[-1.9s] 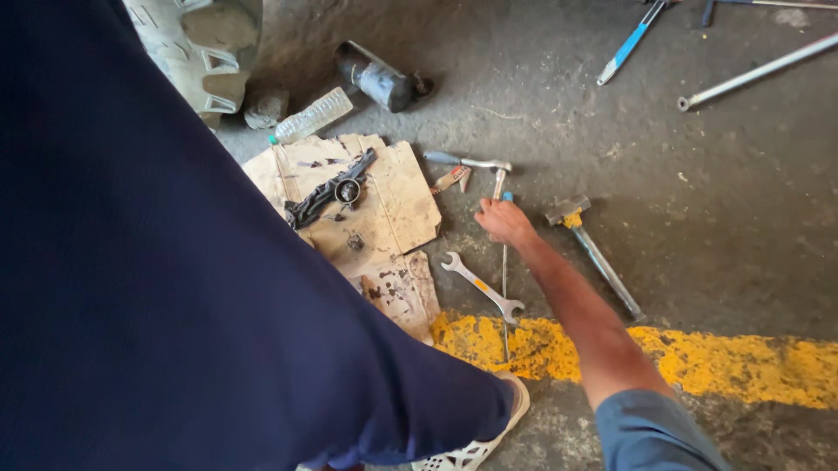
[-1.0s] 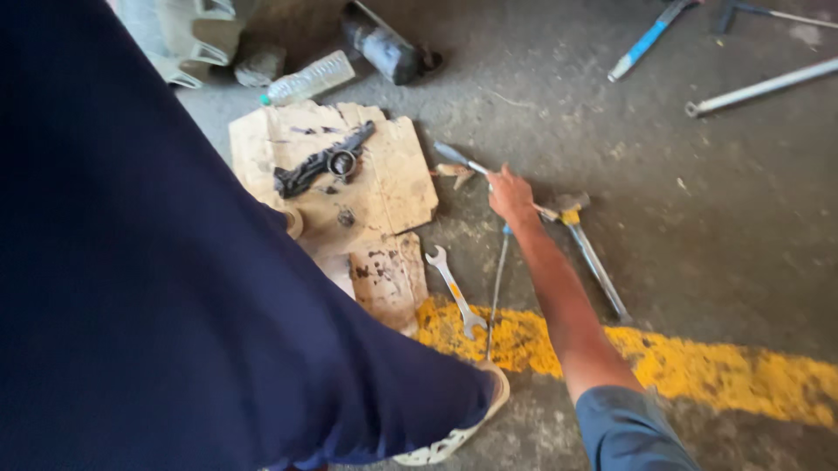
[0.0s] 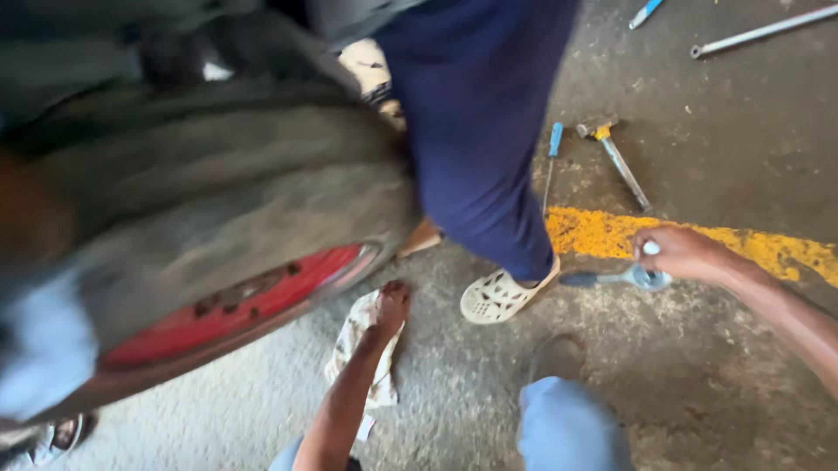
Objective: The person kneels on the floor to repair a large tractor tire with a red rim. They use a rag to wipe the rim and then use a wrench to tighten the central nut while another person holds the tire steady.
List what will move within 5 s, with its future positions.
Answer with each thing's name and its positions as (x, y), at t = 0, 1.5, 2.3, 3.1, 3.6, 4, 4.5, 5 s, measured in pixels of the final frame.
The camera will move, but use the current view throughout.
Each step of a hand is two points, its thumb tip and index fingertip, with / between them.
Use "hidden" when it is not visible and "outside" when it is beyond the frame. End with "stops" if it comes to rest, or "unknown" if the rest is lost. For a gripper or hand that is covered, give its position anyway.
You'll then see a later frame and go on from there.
ratchet wrench with dark grip: (610, 277) (217, 446) (255, 442) (249, 429) (263, 348) (239, 331) (240, 360) (241, 387)
steel socket extension bar: (649, 253) (346, 313) (364, 303) (336, 282) (301, 251) (297, 251) (303, 252) (309, 253)
left hand: (406, 294)/(403, 294) (380, 309)/(382, 298) (382, 304)/(394, 299) (325, 318)/(341, 309) (303, 270)/(314, 259) (299, 273)/(307, 267) (320, 266)/(327, 261) (304, 255)/(314, 252)
right hand: (641, 266)/(636, 259) (342, 270)/(357, 293) (350, 290)/(365, 301) (353, 272)/(348, 283) (346, 291)/(338, 274) (330, 283)/(327, 275) (362, 301)/(341, 284) (320, 317)/(313, 293)

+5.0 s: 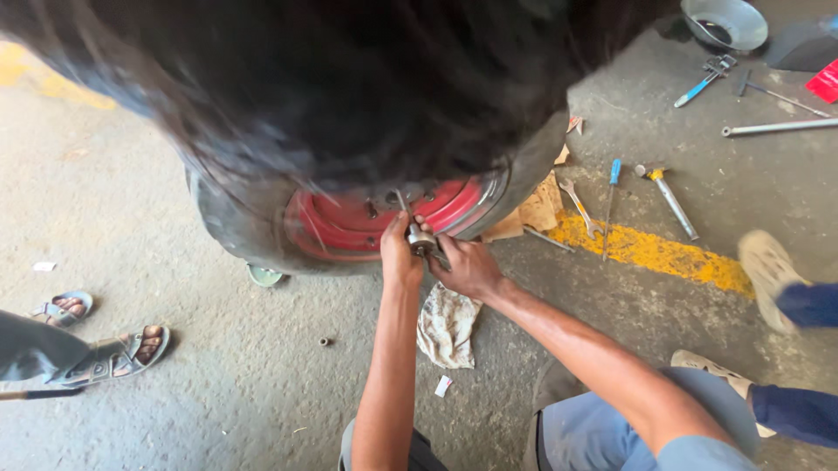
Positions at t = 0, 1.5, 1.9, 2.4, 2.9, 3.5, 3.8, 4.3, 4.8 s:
ratchet wrench with dark grip: (436, 253) (456, 220) (442, 258) (464, 212) (414, 210) (409, 217) (451, 230) (459, 224) (425, 208)
steel socket extension bar: (406, 212) (394, 205) (399, 204) (401, 194) (393, 189) (393, 192) stops
right hand: (428, 257)/(428, 233) (470, 231)/(469, 212) (450, 265)/(456, 258) (488, 199)/(485, 194) (438, 209)/(442, 197) (427, 215)/(430, 206) (476, 201)/(468, 203) (488, 196)/(481, 194) (444, 214)/(437, 206)

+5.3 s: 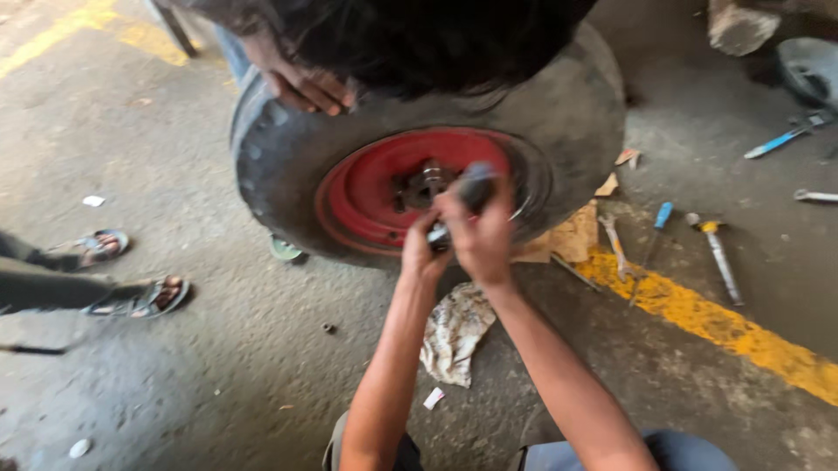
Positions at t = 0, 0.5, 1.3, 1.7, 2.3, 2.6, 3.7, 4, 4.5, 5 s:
ratchet wrench with dark grip: (460, 209) (494, 217) (468, 204) (458, 252) (467, 237) (469, 226) (439, 264) (480, 213) (459, 245) (444, 250)
steel socket extension bar: (435, 190) (433, 195) (430, 191) (441, 193) (438, 188) (428, 190) (422, 232) (431, 223) (426, 216) (412, 218)
left hand: (437, 205)/(439, 207) (434, 203)/(441, 195) (430, 199)/(430, 191) (447, 198)/(447, 190) (437, 195)/(439, 184) (430, 201)/(425, 187) (442, 215)/(446, 198) (439, 211)/(453, 185) (440, 206)/(451, 189) (440, 194)/(443, 173)
right hand: (478, 204)/(486, 197) (513, 194)/(511, 191) (496, 171)/(513, 170) (458, 263)/(464, 242) (469, 238)/(467, 229) (483, 235)/(477, 223) (435, 274)/(432, 260) (506, 214)/(503, 207) (470, 252)/(473, 240) (447, 260)/(459, 254)

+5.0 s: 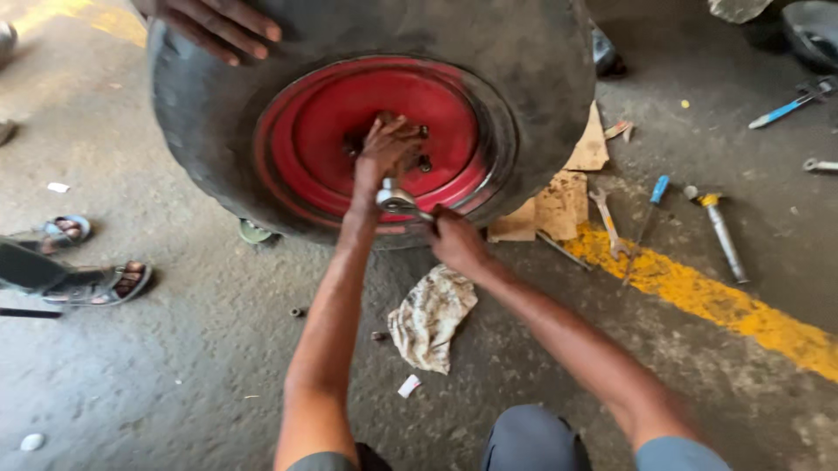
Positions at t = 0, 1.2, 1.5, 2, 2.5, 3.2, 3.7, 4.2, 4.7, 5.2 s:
ratchet wrench with dark grip: (422, 215) (445, 186) (418, 224) (440, 163) (433, 225) (450, 184) (440, 224) (452, 221) (452, 178) (382, 153)
steel socket extension bar: (389, 182) (381, 178) (401, 164) (393, 164) (394, 161) (398, 169) stops
left hand: (416, 157)/(419, 135) (399, 145)/(405, 129) (381, 148)/(375, 134) (401, 170)/(408, 176) (400, 167)/(405, 168) (398, 171)/(407, 165) (407, 169)/(411, 166) (405, 167)/(412, 166) (397, 166)/(412, 165) (395, 176)/(407, 171)
right hand: (423, 223)/(437, 218) (450, 206)/(460, 177) (408, 243)/(416, 235) (450, 128)/(454, 123) (483, 210)/(473, 219) (482, 163)/(474, 158) (488, 210)/(470, 208) (507, 193)/(486, 188) (456, 145)/(445, 142) (379, 132)/(395, 100)

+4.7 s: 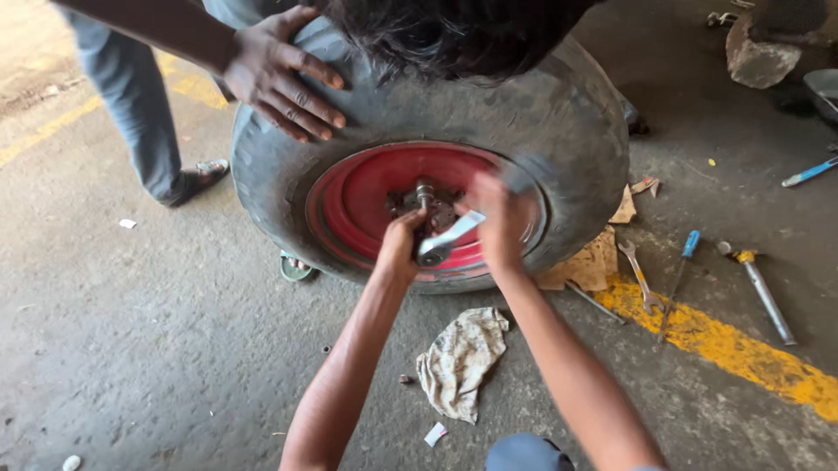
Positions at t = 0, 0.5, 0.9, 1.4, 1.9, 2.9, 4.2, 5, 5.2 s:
ratchet wrench with dark grip: (471, 220) (407, 193) (450, 271) (486, 241) (453, 207) (454, 248) (481, 238) (465, 241) (432, 259)
steel socket extension bar: (426, 209) (424, 207) (423, 205) (422, 206) (420, 204) (413, 188) (424, 199) (426, 190) (430, 194)
left hand: (418, 205)/(432, 205) (416, 215)/(427, 210) (427, 213)/(434, 214) (420, 208)/(427, 212) (416, 204)/(427, 209) (416, 198)/(421, 194) (412, 198)/(417, 196) (417, 191)/(427, 184) (430, 205)/(438, 194)
right hand: (479, 190)/(467, 186) (408, 175)/(425, 147) (494, 265)/(476, 273) (544, 209)/(537, 212) (501, 165)/(505, 172) (445, 254)/(461, 252) (492, 239)/(493, 211) (448, 248)/(469, 237) (407, 276)/(409, 267)

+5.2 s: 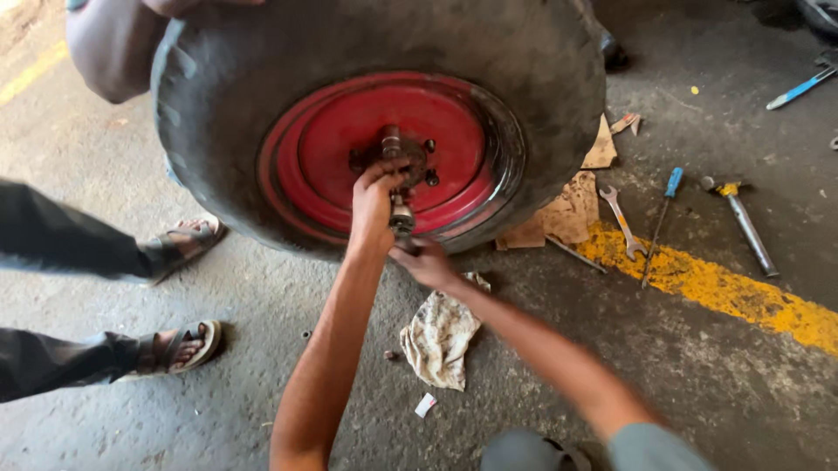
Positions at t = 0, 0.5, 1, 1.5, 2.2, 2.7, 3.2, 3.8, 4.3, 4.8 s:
ratchet wrench with dark grip: (406, 238) (433, 221) (464, 188) (440, 225) (452, 225) (412, 241) (444, 224) (473, 193) (443, 226) (416, 246)
steel socket extension bar: (394, 167) (388, 175) (397, 181) (396, 169) (393, 176) (397, 187) (398, 184) (405, 172) (389, 185) (405, 174)
left hand: (396, 180)/(404, 166) (388, 177)/(401, 166) (385, 176)/(399, 174) (396, 178)/(409, 163) (399, 184)/(405, 171) (398, 186)/(410, 164) (389, 176)/(401, 169) (409, 168)/(414, 155) (378, 183)/(401, 172) (411, 180)/(421, 177)
right hand: (382, 259)/(384, 248) (414, 230)/(430, 207) (496, 197)/(498, 180) (443, 241)/(451, 233) (471, 239)/(474, 232) (397, 250)/(403, 252) (448, 222)/(443, 209) (485, 201)/(484, 179) (457, 228)/(463, 224) (400, 255)/(416, 262)

